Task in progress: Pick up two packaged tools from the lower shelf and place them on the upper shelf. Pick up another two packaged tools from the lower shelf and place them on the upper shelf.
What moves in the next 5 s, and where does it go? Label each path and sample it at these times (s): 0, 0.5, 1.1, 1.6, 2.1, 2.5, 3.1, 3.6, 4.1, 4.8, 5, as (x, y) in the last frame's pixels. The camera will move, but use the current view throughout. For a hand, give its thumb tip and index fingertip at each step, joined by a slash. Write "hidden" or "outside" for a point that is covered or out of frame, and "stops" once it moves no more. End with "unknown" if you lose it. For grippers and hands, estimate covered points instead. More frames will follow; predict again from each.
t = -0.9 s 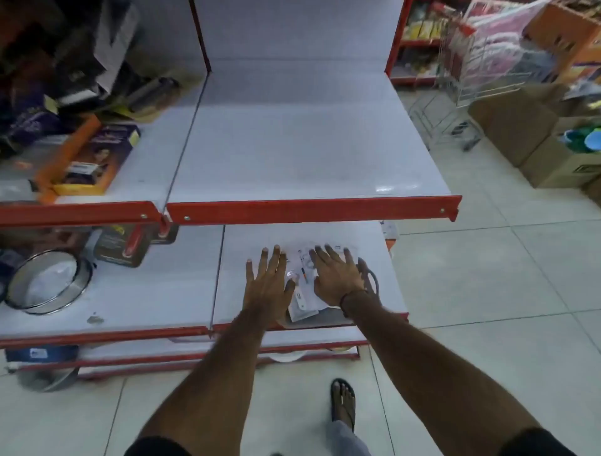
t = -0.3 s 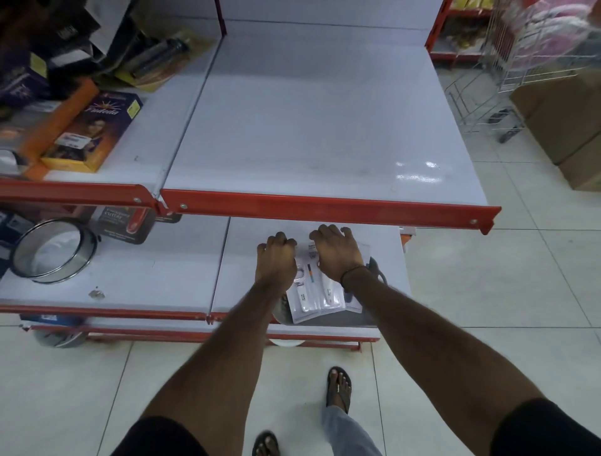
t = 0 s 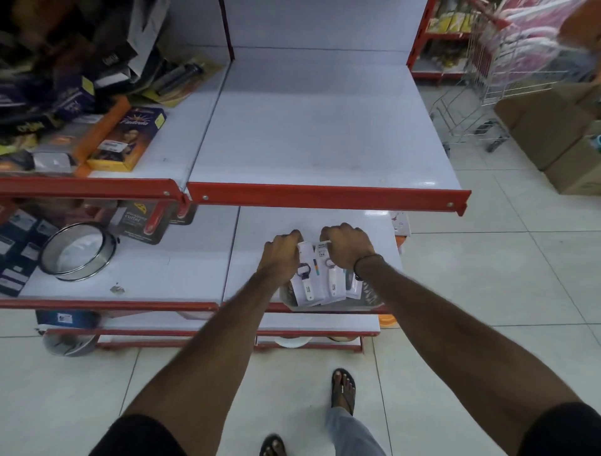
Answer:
packaged white-handled bottle opener: (306, 278) (286, 227) (251, 126) (265, 158) (271, 164) (267, 158) stops
packaged white-handled bottle opener: (332, 274) (345, 230) (309, 120) (306, 158) stops
packaged dark-handled bottle opener: hidden (326, 264) (326, 264) (326, 264) (326, 264) (326, 264) (326, 264) (325, 268) (327, 273) (342, 152) (348, 128)
packaged dark-handled bottle opener: (353, 282) (353, 282) (353, 282) (353, 282) (353, 282) (353, 282) (353, 282) (352, 269) (353, 278) (410, 147) (413, 117)
left hand: (297, 250)/(299, 246) (282, 199)/(292, 175) (234, 75)/(251, 66) (258, 122)/(270, 116) (264, 148)/(264, 129) (302, 204)/(305, 199) (335, 261)/(332, 236) (321, 262)/(327, 238) (330, 268)/(335, 243) (325, 76)/(354, 47) (336, 65)/(360, 43)
right hand: (334, 244)/(325, 238) (357, 194)/(344, 179) (323, 66)/(306, 60) (311, 123)/(297, 120) (312, 144)/(307, 126) (347, 195)/(350, 190) (354, 258)/(365, 233) (355, 248)/(357, 230) (359, 255)/(353, 247) (431, 68)/(414, 59) (428, 52)/(412, 40)

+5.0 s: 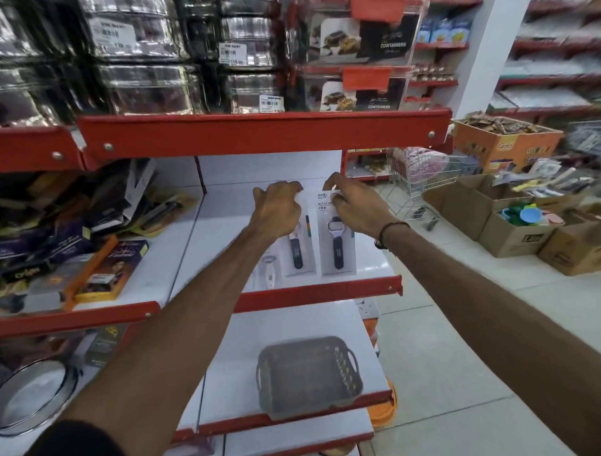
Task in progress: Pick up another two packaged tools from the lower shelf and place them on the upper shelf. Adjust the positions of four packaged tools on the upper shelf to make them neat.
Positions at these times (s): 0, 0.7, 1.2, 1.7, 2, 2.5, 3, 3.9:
packaged white-handled bottle opener: (269, 267) (269, 267) (269, 266) (267, 269) (267, 268) (268, 270) (269, 271) (269, 282)
packaged dark-handled bottle opener: (297, 244) (303, 266) (303, 275) (303, 275) (303, 275) (300, 267) stops
packaged dark-handled bottle opener: (337, 236) (335, 262) (336, 272) (336, 272) (336, 272) (336, 272) (336, 272) (329, 264)
left hand: (282, 205)/(297, 189) (292, 250)/(299, 240) (238, 282)/(241, 250) (236, 291)/(233, 267) (249, 283)/(242, 255) (269, 285)/(269, 257) (280, 277)/(276, 248) (305, 282)/(301, 260)
right hand: (339, 195)/(328, 188) (337, 245)/(327, 237) (283, 274)/(276, 247) (276, 286)/(269, 260) (281, 282)/(274, 250) (306, 280)/(299, 259) (314, 275)/(305, 247) (334, 276)/(325, 255)

